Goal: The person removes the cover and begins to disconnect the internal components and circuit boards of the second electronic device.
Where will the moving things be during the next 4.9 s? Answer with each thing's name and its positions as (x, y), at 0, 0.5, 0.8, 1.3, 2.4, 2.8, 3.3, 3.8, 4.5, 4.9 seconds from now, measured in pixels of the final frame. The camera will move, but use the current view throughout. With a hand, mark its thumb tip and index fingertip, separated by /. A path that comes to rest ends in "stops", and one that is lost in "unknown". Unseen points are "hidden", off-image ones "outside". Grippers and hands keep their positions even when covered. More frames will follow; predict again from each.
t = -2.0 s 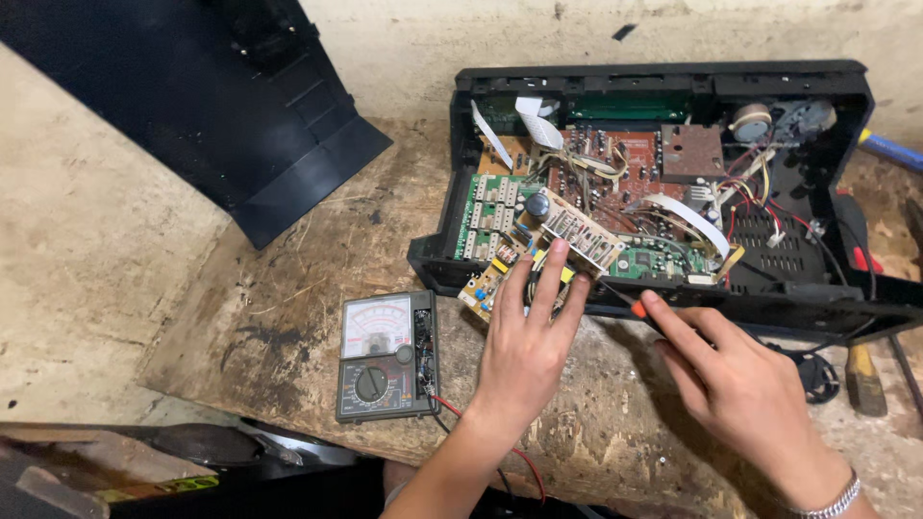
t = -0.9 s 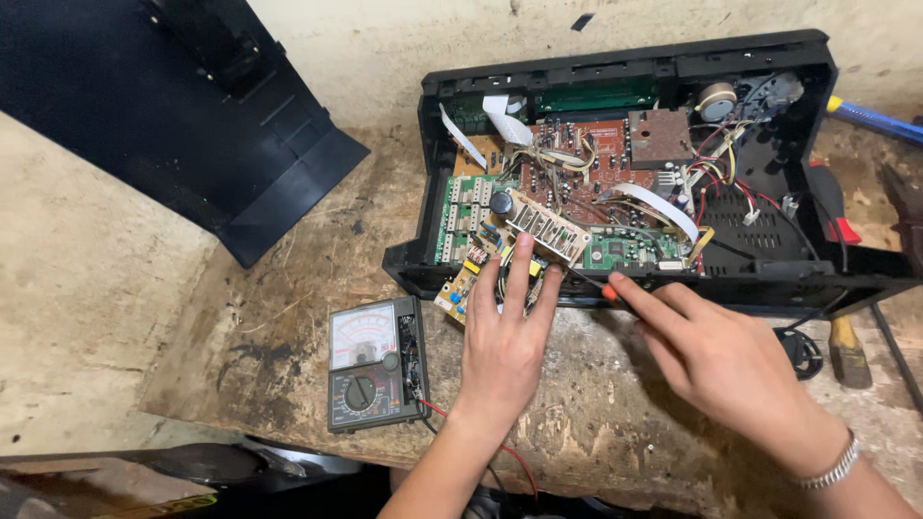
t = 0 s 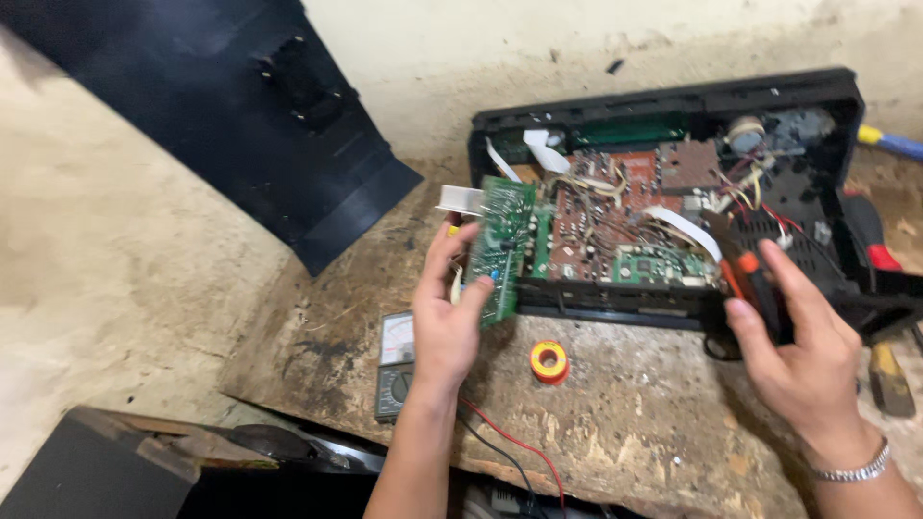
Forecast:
green and yellow power supply circuit board: (498, 248) (592, 175) (598, 190) (592, 203) stops
rusty blade tool with black and orange handle: (756, 285) (765, 161) (651, 159) (698, 165) (703, 178) (708, 175) (707, 167) (706, 180) stops
left hand: (487, 282)/(475, 231) (540, 184)/(549, 150) (550, 201)/(555, 172) (559, 209)/(567, 179) stops
right hand: (739, 305)/(772, 250) (737, 175)/(771, 121) (642, 169)/(638, 140) (597, 161)/(586, 149) (598, 165)/(585, 153) (607, 172)/(588, 160) (601, 172)/(588, 162) (597, 168)/(586, 156) (603, 173)/(586, 158) (605, 177)/(585, 160)

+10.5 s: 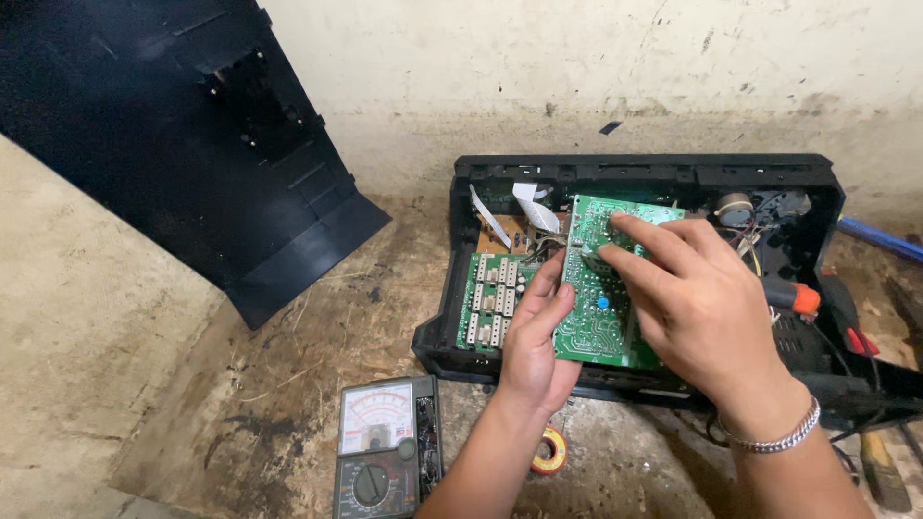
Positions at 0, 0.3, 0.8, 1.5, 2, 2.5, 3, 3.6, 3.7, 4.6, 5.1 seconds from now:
rusty blade tool with black and orange handle: (774, 293) (767, 297) (761, 309) (764, 303) (760, 304) (757, 327) (764, 314) (763, 311) (760, 313) stops

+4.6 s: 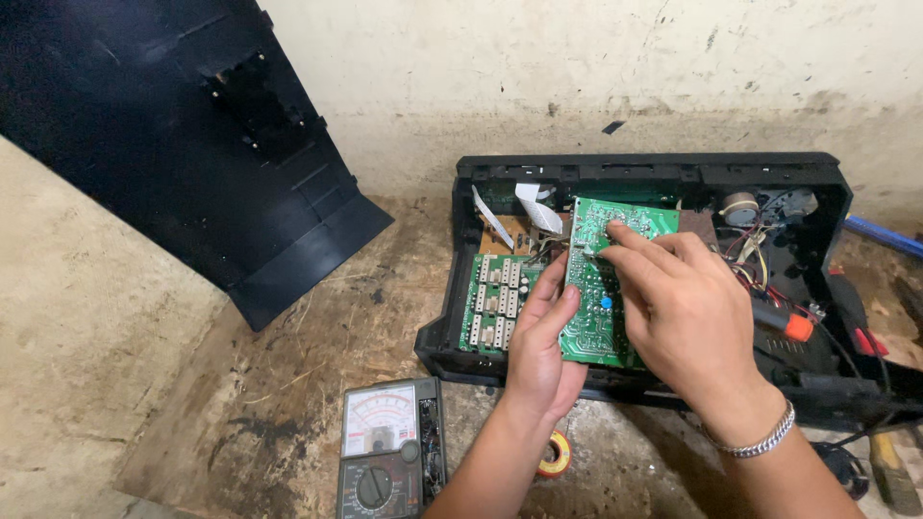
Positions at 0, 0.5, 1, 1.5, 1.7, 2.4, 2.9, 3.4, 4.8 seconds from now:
green and yellow power supply circuit board: (613, 284) (612, 284) (609, 282) (608, 280) (612, 279) (613, 283) (614, 280) (573, 255) (504, 476)
rusty blade tool with black and orange handle: (764, 316) (761, 320) (755, 335) (756, 331) (758, 337) (767, 320) (769, 319) (798, 404) (711, 478)
left hand: (577, 292)/(575, 252) (577, 291)/(575, 251) (579, 291)/(577, 252) (579, 289)/(575, 251) (581, 291)/(576, 251) (580, 293)/(575, 253) (582, 294)/(578, 250) (523, 280)/(518, 244) (451, 506)/(450, 457)
right hand: (625, 277)/(607, 253) (624, 275)/(607, 249) (626, 271)/(611, 249) (628, 272)/(614, 249) (625, 266)/(616, 246) (626, 281)/(611, 253) (632, 282)/(612, 249) (795, 390)/(792, 375) (660, 480)/(648, 441)

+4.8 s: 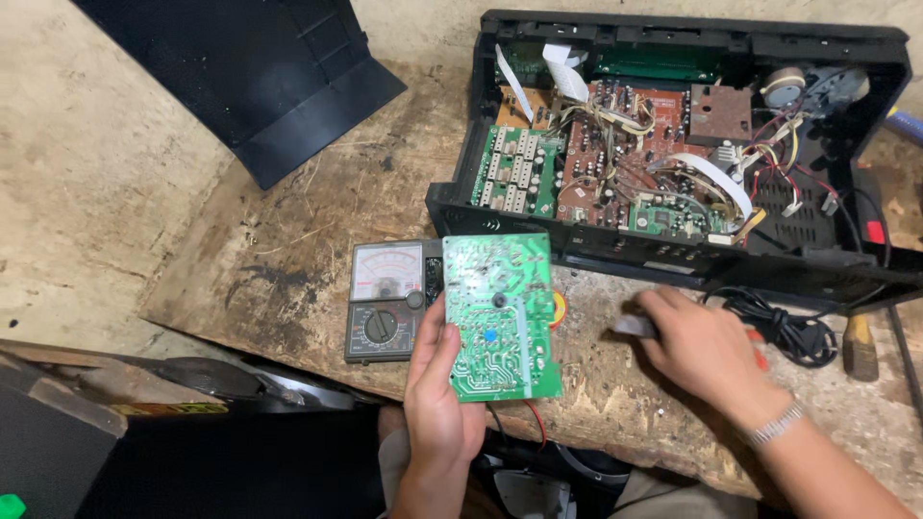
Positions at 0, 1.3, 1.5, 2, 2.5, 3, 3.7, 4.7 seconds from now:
green and yellow power supply circuit board: (500, 316) (507, 326) (516, 330) stops
rusty blade tool with black and orange handle: (692, 336) (733, 341) (643, 289) (744, 179) (743, 173) (781, 148) (769, 157) (749, 157)
small electronic component with metal legs: hidden hidden hidden (691, 122) (707, 124) (715, 153) (690, 129) (686, 127)
left hand: (451, 329)/(452, 294) (489, 296)/(468, 257) (567, 254)/(571, 209) (686, 134)/(691, 107) (708, 120)/(715, 91) (703, 139)/(694, 132) (676, 121)/(678, 116) (683, 126)/(678, 122)
right hand: (644, 337)/(639, 304) (651, 305)/(644, 299) (641, 311)/(635, 291) (694, 134)/(697, 129) (719, 129)/(704, 127) (731, 160)/(714, 162) (709, 136)/(697, 143) (693, 135)/(690, 143)

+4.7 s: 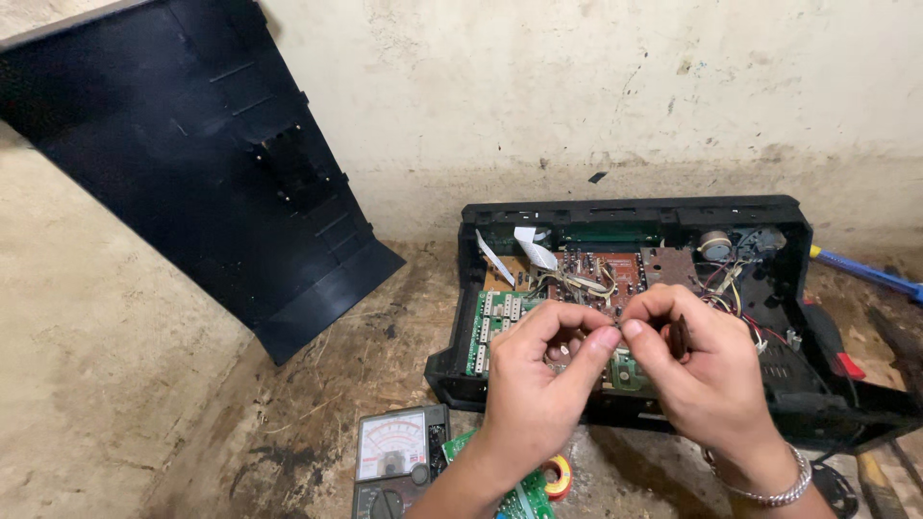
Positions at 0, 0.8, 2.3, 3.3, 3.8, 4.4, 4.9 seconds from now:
rusty blade tool with black and orange handle: (678, 340) (631, 321) (639, 329) (679, 342) (670, 349) (632, 331) (637, 325)
small electronic component with metal legs: (619, 324) (596, 307) (600, 319) (620, 329) (612, 334) (604, 327) (610, 323)
left hand: (611, 333)/(606, 330) (591, 315)/(590, 315) (589, 323)/(591, 326) (606, 338)/(607, 335) (601, 340)/(603, 344) (594, 338)/(596, 335) (601, 330)/(600, 332)
right hand: (630, 324)/(630, 330) (624, 333)/(626, 311) (626, 334)/(626, 321) (638, 346)/(643, 318) (620, 354)/(622, 341) (627, 348)/(623, 336) (636, 337)/(635, 322)

